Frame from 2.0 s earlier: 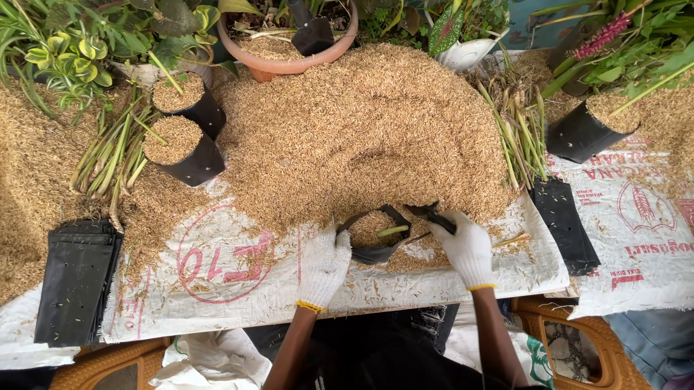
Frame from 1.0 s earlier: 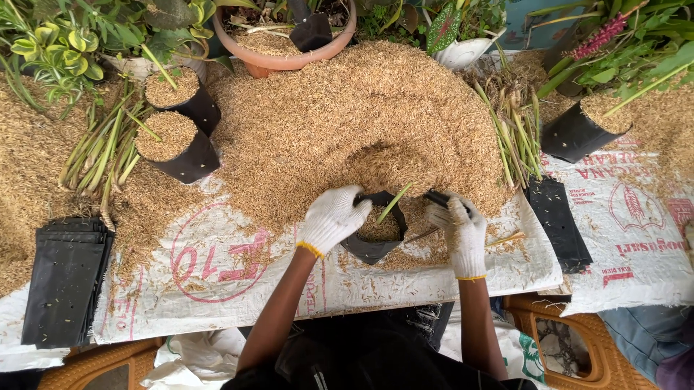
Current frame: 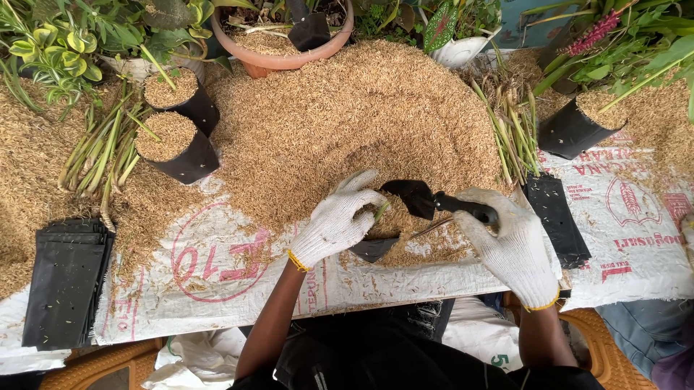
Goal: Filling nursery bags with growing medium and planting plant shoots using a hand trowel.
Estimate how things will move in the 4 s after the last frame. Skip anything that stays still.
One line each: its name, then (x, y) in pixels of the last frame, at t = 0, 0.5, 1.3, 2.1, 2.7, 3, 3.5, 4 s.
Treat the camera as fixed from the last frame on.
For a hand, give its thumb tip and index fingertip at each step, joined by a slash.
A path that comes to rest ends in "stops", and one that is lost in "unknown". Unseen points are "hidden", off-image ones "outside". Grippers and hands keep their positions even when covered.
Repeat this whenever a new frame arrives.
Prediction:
black hand trowel: (436, 202) (452, 199) (410, 196) (437, 156) (410, 176) (402, 184) (399, 196) (404, 194)
left hand: (369, 216)/(381, 206) (369, 201)/(388, 185) (370, 208)/(370, 204) (389, 201)/(386, 192) (381, 203)/(379, 206) stops
right hand: (456, 216)/(464, 194) (494, 208)/(499, 202) (405, 193)/(405, 192) (413, 144)/(429, 129) (398, 173)/(396, 169) (393, 181)/(383, 170) (390, 172)/(382, 189) (395, 163)/(384, 184)

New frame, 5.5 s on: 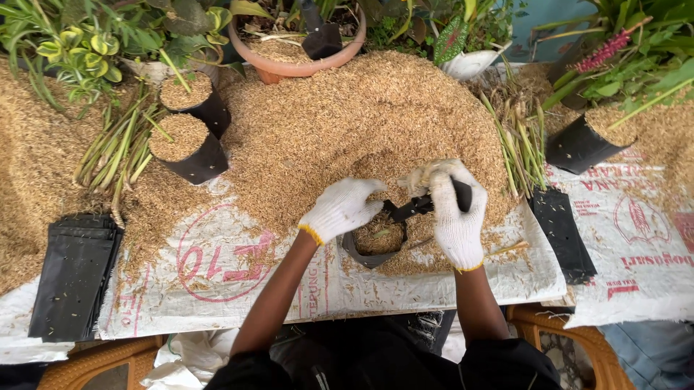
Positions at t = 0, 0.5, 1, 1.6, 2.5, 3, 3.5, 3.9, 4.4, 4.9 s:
black hand trowel: (425, 204) (416, 214) (418, 233) (434, 242) (402, 259) (387, 253) (383, 250) (422, 253) (422, 217) (495, 224)
left hand: (385, 202)/(388, 189) (385, 213)/(383, 215) (393, 211)/(398, 208) (357, 217)/(373, 204) (362, 257)/(362, 238) (349, 246)/(351, 229) (352, 230)/(347, 200) (362, 247)/(366, 228) (380, 220)/(366, 231) (370, 215)/(374, 208)
right hand: (436, 166)/(423, 184) (413, 182)/(403, 195) (425, 198)/(410, 214) (459, 219)/(442, 229) (416, 244)/(401, 249) (383, 237)/(378, 243) (387, 237)/(377, 240) (459, 251)/(447, 250) (437, 188)/(424, 197) (536, 207)/(517, 215)

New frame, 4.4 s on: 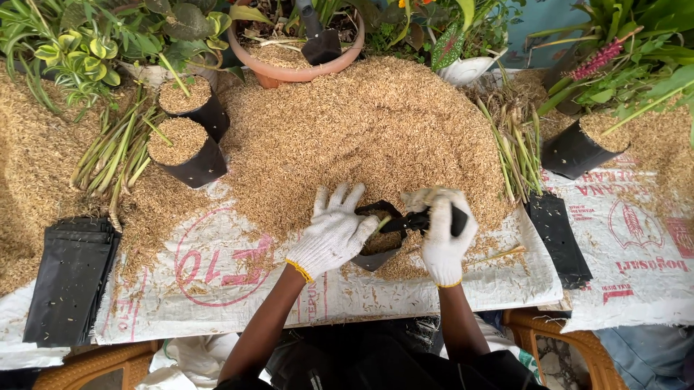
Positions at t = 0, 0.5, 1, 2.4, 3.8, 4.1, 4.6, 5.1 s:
black hand trowel: (421, 221) (493, 229) (438, 219) (419, 219) (402, 195) (406, 203) (434, 207) (417, 219)
black nursery bag with green shoot: (376, 235) (376, 234) (372, 232) (302, 275) (371, 229) stops
left hand: (379, 223)/(365, 234) (369, 218)/(373, 211) (371, 211)/(368, 213) (271, 264)/(280, 260) (351, 208)/(350, 195) (349, 203)/(350, 196) (333, 212)/(349, 197) (336, 223)/(346, 203)
right hand: (435, 192)/(423, 201) (534, 212)/(515, 220) (427, 221)/(427, 213) (415, 237)/(418, 237) (420, 197)/(406, 186) (438, 209)/(420, 197) (493, 220)/(465, 212) (470, 224)/(439, 216)

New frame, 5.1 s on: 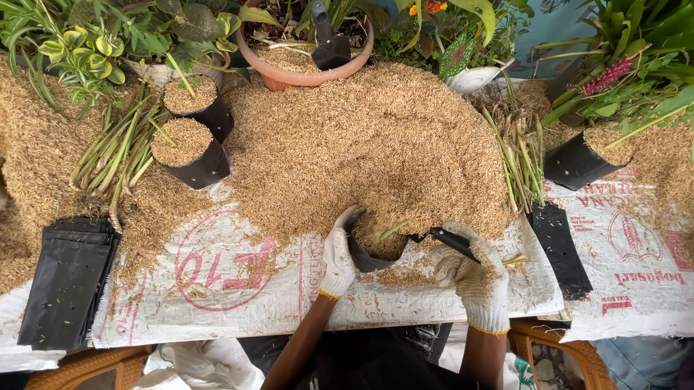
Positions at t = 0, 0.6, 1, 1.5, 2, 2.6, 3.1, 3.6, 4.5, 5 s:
black hand trowel: (425, 230) (432, 225) (442, 217) (418, 186) (417, 183) (417, 180) (418, 190) (443, 207) (415, 206) (415, 187)
right hand: (479, 236)/(446, 227) (470, 247)/(453, 231) (479, 225)/(457, 217) (445, 197)/(435, 191) (447, 193)/(437, 187) (447, 192)/(436, 186) (465, 197)/(449, 192) (479, 227)/(460, 224) (450, 217)/(439, 213) (440, 194)/(431, 191)

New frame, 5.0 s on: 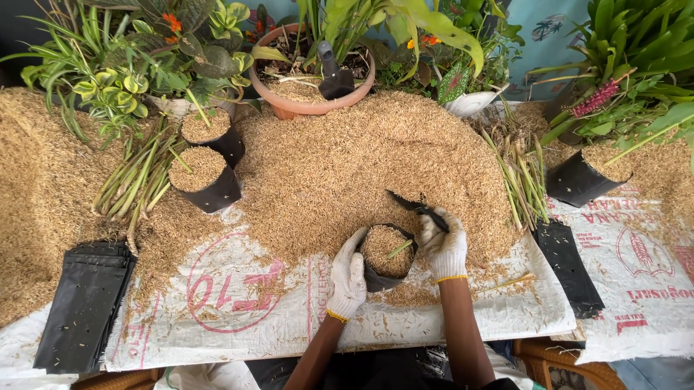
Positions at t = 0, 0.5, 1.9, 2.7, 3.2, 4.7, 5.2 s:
black hand trowel: (420, 208) (426, 208) (422, 248) (426, 244) (429, 245) (423, 214) (415, 211)
left hand: (354, 254)/(366, 228) (354, 254)/(364, 228) (357, 256)/(362, 227) (357, 254)/(362, 227) (355, 252)/(363, 226) (366, 258)/(374, 227) (368, 258)/(376, 227)
right hand: (444, 214)/(435, 211) (458, 220)/(449, 218) (477, 248)/(459, 248) (477, 243)/(462, 245) (471, 242)/(464, 248) (448, 216)/(438, 217) (440, 214)/(430, 214)

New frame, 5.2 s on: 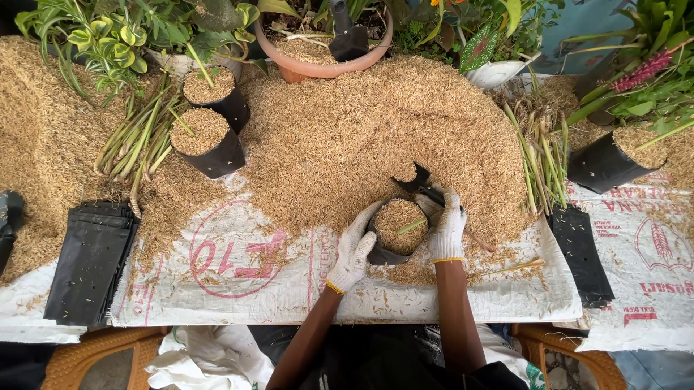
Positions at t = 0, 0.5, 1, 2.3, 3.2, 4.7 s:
black hand trowel: (423, 185) (422, 190) (446, 204) (443, 220) (468, 216) (426, 182)
left hand: (370, 233)/(380, 201) (369, 234)/(378, 202) (368, 232)/(377, 201) (375, 233)/(370, 203) stops
right hand: (449, 190)/(439, 189) (456, 196)/(443, 193) (498, 211)/(471, 205) (491, 224)/(474, 223) (504, 230)/(487, 220) (451, 194)/(443, 189)

